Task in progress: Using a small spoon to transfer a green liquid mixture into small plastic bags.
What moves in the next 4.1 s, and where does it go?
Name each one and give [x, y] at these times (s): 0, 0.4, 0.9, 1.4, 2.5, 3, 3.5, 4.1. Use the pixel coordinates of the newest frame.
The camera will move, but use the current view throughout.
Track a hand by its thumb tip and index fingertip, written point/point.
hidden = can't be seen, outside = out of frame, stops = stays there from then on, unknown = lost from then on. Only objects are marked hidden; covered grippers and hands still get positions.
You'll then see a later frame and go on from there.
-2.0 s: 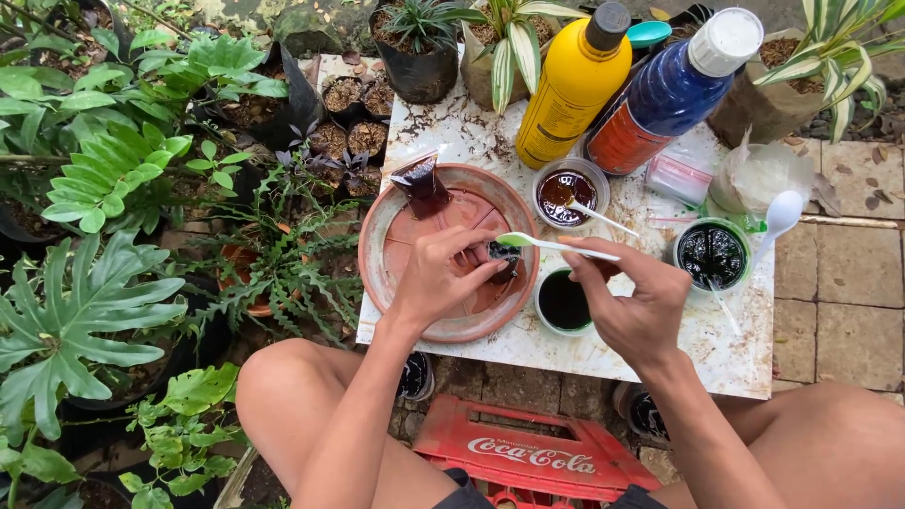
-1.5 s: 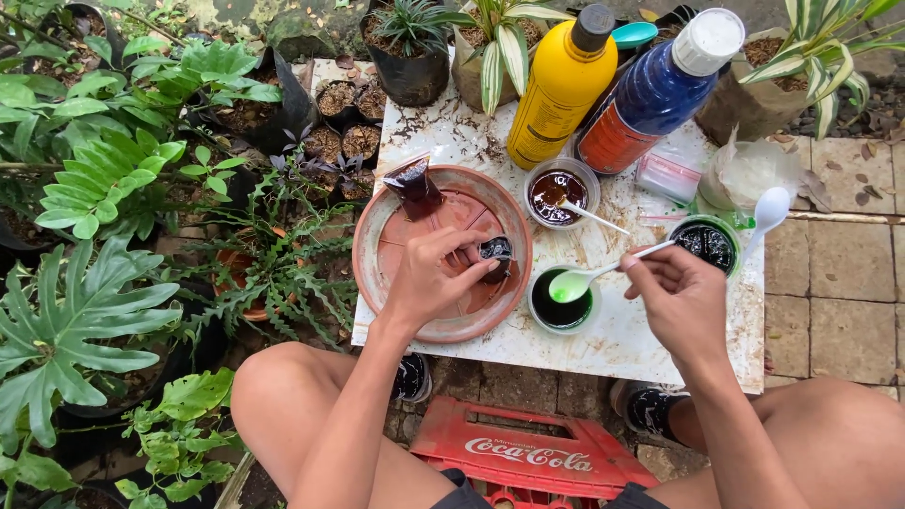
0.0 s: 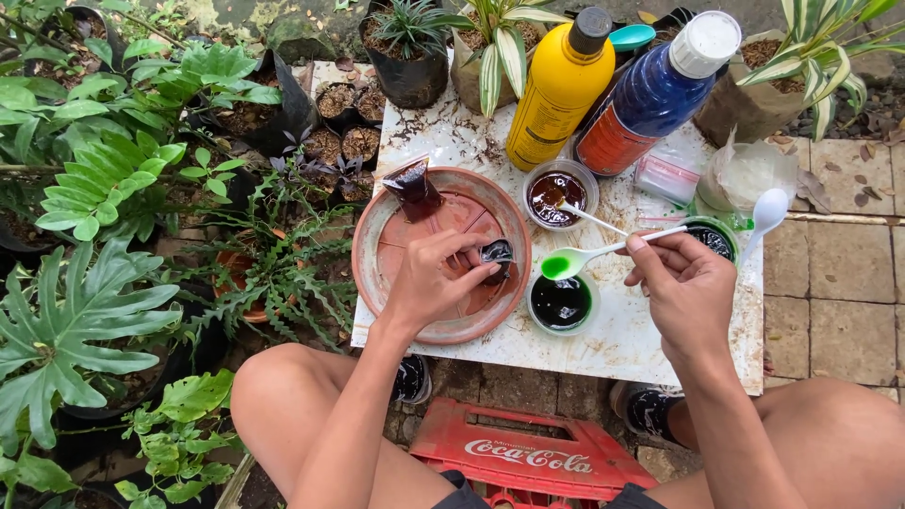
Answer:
white plastic spoon with green stains: [601, 250] [562, 230] [591, 242] [586, 283] [600, 274] [596, 244] [530, 242] [599, 277]
right hand: [632, 240]/[636, 234] [586, 230]/[588, 218] [621, 244]/[625, 232] [599, 275]/[601, 268] [623, 265]/[623, 256] [625, 236]/[629, 230] [545, 247]/[547, 234] [619, 271]/[623, 260]

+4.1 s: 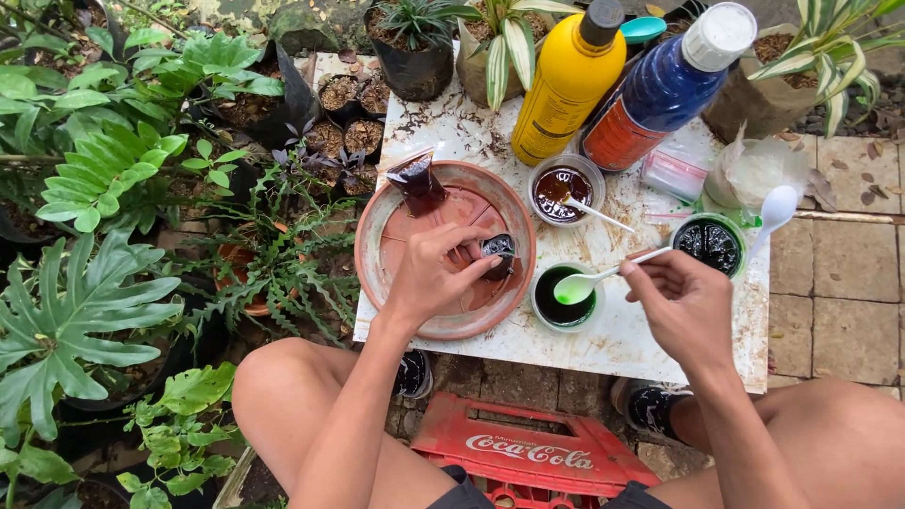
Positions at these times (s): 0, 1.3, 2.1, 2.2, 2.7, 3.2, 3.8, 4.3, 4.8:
white plastic spoon with green stains: [605, 274] [621, 253] [621, 253] [621, 253] [621, 253] [621, 253] [621, 253] [621, 253] hidden
left hand: [496, 260]/[491, 237] [498, 261]/[491, 238] [502, 266]/[492, 246] [502, 265]/[490, 244] [498, 255]/[498, 223] [492, 257]/[491, 227] [476, 257]/[478, 241] [483, 253]/[491, 249] [488, 252]/[493, 251]
right hand: [624, 268]/[628, 257] [512, 258]/[516, 251] [518, 259]/[516, 254] [519, 259]/[514, 257] [524, 252]/[518, 254] [522, 252]/[515, 254] [526, 253]/[519, 255] [524, 256]/[519, 252] [535, 269]/[531, 242]

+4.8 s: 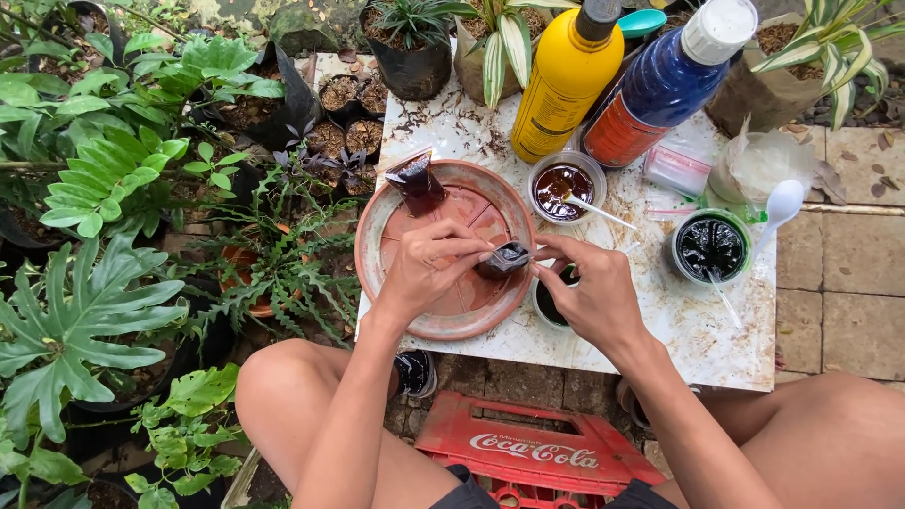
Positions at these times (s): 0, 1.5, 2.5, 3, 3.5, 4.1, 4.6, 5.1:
white plastic spoon with green stains: hidden [591, 279] [622, 253] [589, 230] [573, 226] [583, 228] [602, 270] [597, 271]
right hand: [537, 267]/[533, 240] [603, 265]/[609, 259] [651, 235]/[651, 244] [624, 216]/[621, 220] [608, 214]/[607, 212] [624, 226]/[621, 214] [628, 259]/[630, 253] [618, 261]/[618, 256]

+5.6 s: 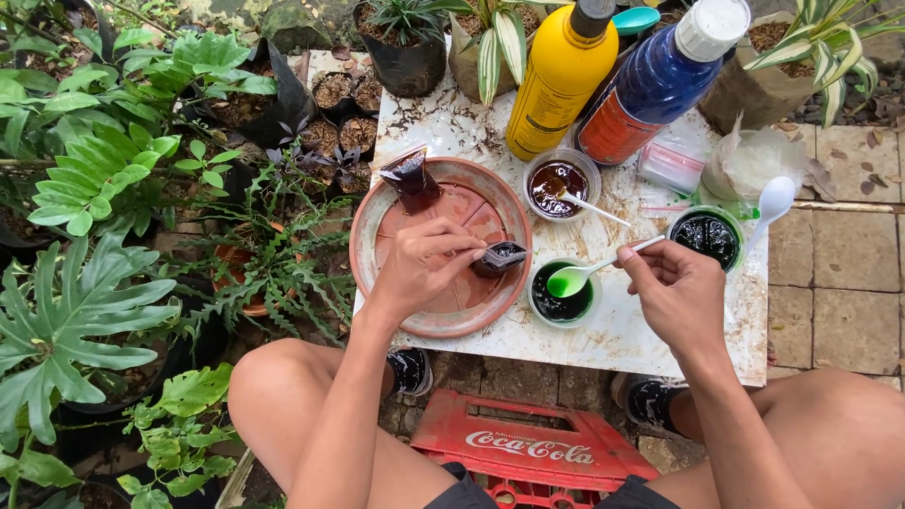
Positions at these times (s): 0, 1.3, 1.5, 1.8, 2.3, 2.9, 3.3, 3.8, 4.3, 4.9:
white plastic spoon with green stains: [598, 266] [564, 231] [563, 235] [601, 230] [589, 274] [595, 270] [611, 255] [582, 224] [555, 220] [606, 225]
right hand: [627, 255]/[623, 250] [587, 225]/[586, 213] [585, 233]/[586, 220] [638, 224]/[635, 221] [609, 260]/[609, 257] [619, 256]/[618, 251] [640, 239]/[640, 249] [616, 210]/[615, 214] [585, 208]/[584, 202] [641, 210]/[641, 216]

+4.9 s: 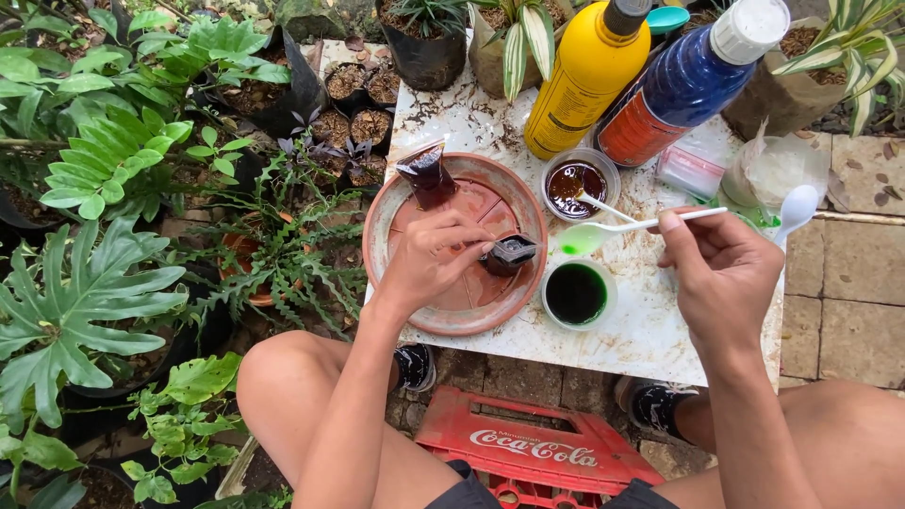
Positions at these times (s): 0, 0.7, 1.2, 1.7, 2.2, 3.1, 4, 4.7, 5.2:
white plastic spoon with green stains: [628, 228] [595, 277] [631, 243] stops
left hand: [490, 247]/[495, 235] [491, 247]/[496, 244] [493, 247]/[497, 244] [503, 249]/[509, 214] [505, 244]/[507, 206] [502, 253]/[506, 213] [504, 257]/[510, 209] [511, 257]/[505, 197] [497, 256]/[495, 201]
right hand: [664, 213]/[664, 220] [623, 256]/[629, 247] [527, 254]/[524, 243] [527, 246]/[526, 245] [537, 246]/[534, 243] [537, 244]/[536, 247] [523, 252]/[524, 256] stops

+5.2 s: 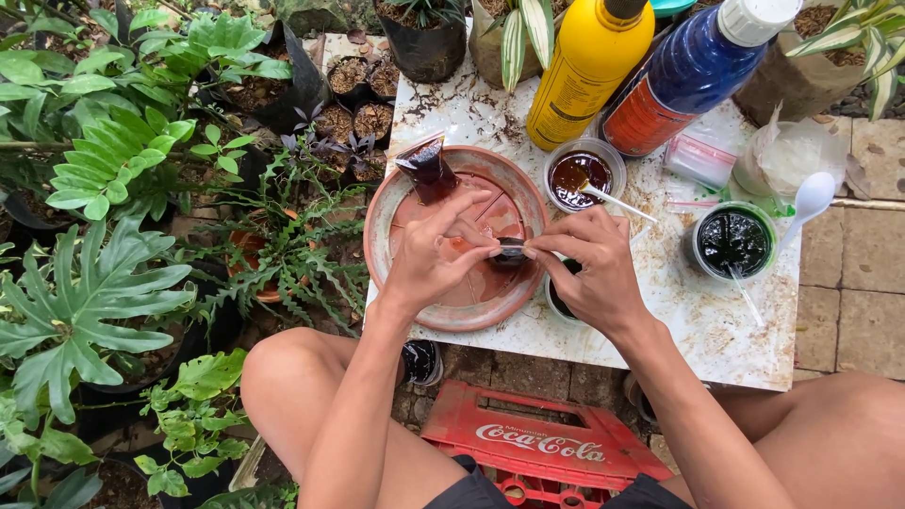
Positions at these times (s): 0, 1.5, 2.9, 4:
small zip bag of dark green liquid: [511, 252] [453, 243] [389, 215] [388, 213]
left hand: [498, 251]/[495, 194] [444, 232]/[430, 184] [364, 202]/[325, 164] [357, 192]/[331, 162]
right hand: [529, 245]/[530, 249] [550, 238]/[553, 226] [572, 230]/[572, 219] [569, 229]/[571, 221]

